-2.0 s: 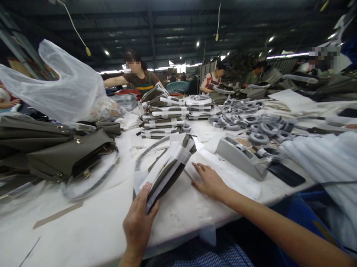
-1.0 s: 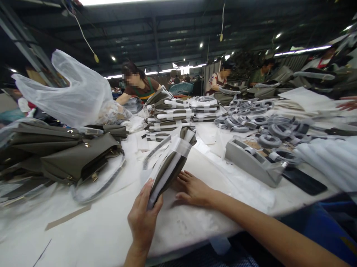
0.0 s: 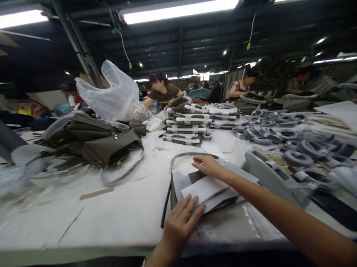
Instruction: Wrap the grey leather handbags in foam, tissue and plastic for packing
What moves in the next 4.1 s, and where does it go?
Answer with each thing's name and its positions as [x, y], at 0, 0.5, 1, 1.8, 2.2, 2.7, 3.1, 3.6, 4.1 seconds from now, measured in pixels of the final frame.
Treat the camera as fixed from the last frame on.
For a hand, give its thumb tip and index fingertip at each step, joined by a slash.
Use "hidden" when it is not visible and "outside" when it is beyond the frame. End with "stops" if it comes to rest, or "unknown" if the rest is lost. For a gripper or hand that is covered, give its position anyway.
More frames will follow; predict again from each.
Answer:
grey leather handbag: [204, 190] [209, 197] [210, 194] [212, 195] [213, 195] [212, 196] [212, 196] [211, 194] [208, 191]
white foam sheet: [205, 189] [210, 196] [210, 195] [214, 192] [216, 193] [213, 191] [213, 191] [213, 195] [217, 190]
white tissue strip: [192, 165] [191, 171] [181, 169] [198, 215] [203, 219] [202, 218] [197, 196] [199, 201] [199, 205]
left hand: [197, 214]/[205, 207] [202, 222]/[209, 216] [201, 221]/[209, 215] [203, 223]/[205, 215] [200, 223]/[199, 209] [199, 224]/[201, 208] [204, 236]/[202, 208] [197, 223]/[201, 211] [194, 220]/[201, 210]
right hand: [192, 165]/[192, 163] [182, 164]/[184, 165] [184, 173]/[180, 168] [207, 226]/[196, 225] [215, 236]/[205, 235] [215, 234]/[206, 216] [211, 219]/[199, 205] [198, 189]/[194, 180] [186, 187]/[184, 186]

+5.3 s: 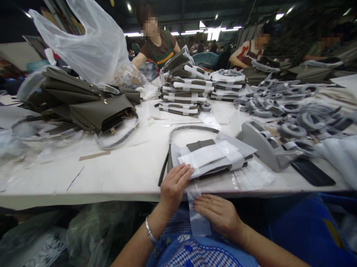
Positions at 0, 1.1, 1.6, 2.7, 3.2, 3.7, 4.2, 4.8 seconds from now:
grey leather handbag: [205, 158] [202, 155] [203, 156] [205, 156] [205, 157] [201, 156] [200, 159] [194, 157]
white foam sheet: [204, 157] [208, 150] [212, 153] [204, 154] [204, 155] [202, 154] [204, 162] [198, 157]
white tissue strip: [192, 185] [188, 167] [191, 163] [191, 164] [191, 163] [190, 165] stops
left hand: [188, 178]/[194, 169] [182, 180]/[186, 168] [190, 176]/[191, 164] [191, 176]/[192, 164] [191, 175]/[192, 163] [190, 175]/[190, 164] [188, 176]/[190, 167] [187, 175]/[191, 167]
right hand: [207, 213]/[194, 209] [189, 160]/[191, 163] [193, 152]/[192, 148] [313, 128]/[325, 133] [308, 158]/[301, 164] [287, 169]/[277, 168] [192, 160]/[193, 162] [188, 158]/[188, 158]

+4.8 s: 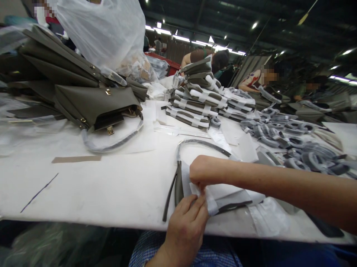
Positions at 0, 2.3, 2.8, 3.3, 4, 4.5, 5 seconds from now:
grey leather handbag: [215, 189] [214, 189] [218, 183] [224, 174] [260, 211] [255, 208] hidden
white foam sheet: [220, 191] [218, 183] [223, 183] [230, 184] [242, 202] [258, 226] hidden
white tissue strip: [206, 199] [199, 194] [203, 190] [210, 183] [240, 228] [242, 219] hidden
coiled strap wrapped in plastic: hidden hidden hidden [332, 175] [251, 151] [282, 144] hidden
left hand: [205, 213]/[210, 203] [187, 169]/[176, 161] unknown
right hand: [203, 186]/[203, 186] [254, 175]/[248, 167] [307, 160]/[293, 157] [329, 173]/[322, 178] [284, 149]/[244, 146] [314, 165]/[277, 136] [316, 166]/[301, 159]

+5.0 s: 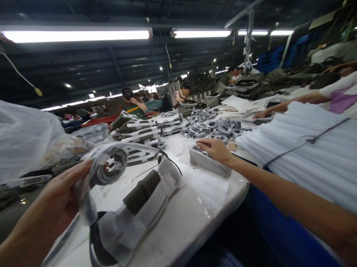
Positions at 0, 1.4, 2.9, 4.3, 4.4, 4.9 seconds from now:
grey leather handbag: hidden [129, 215] [118, 233] [119, 245] [120, 243] [123, 236]
white tissue strip: hidden [121, 234] [110, 256] [107, 266] [108, 264] hidden
coiled strap wrapped in plastic: hidden [122, 170] [127, 170] [121, 182] [123, 182] [119, 186]
small brown cardboard strip: hidden [158, 169] [106, 174] [138, 205] [135, 205] [124, 193]
right hand: [197, 147]/[193, 147] [159, 172]/[159, 168] [117, 183]/[119, 182] [128, 201]/[125, 190] [127, 200]/[124, 193] [130, 192]/[128, 199]

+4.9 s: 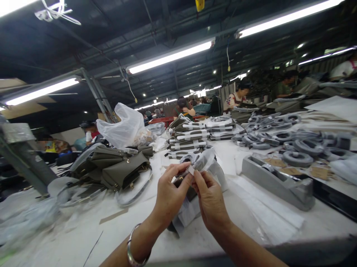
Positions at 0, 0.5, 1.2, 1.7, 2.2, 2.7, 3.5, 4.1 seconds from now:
left hand: [191, 174]/[191, 165] [186, 172]/[190, 170] [190, 180]/[191, 165] [189, 174]/[185, 168] [190, 172]/[185, 166] [189, 173]/[185, 166] [194, 173]/[192, 169] [190, 179]/[190, 170]
right hand: [196, 171]/[192, 176] [193, 172]/[193, 180] [194, 175]/[192, 176] [222, 171]/[217, 169] [282, 170]/[285, 175] [314, 186]/[317, 192] [199, 178]/[198, 182] [195, 175]/[197, 188]

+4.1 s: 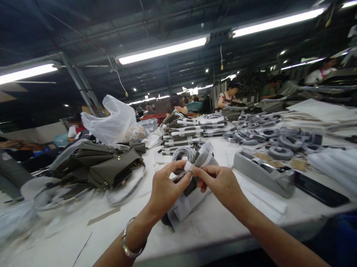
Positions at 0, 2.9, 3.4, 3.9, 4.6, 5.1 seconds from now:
coiled strap wrapped in plastic: [184, 159] hidden hidden [199, 158] stops
brown hang tag with string: hidden hidden hidden [251, 142] [234, 198] [232, 202]
right hand: [193, 169]/[196, 182] [256, 156]/[256, 153] [253, 155]/[255, 154] [254, 127]/[254, 132] [232, 189]/[222, 162] [226, 208]/[222, 186]

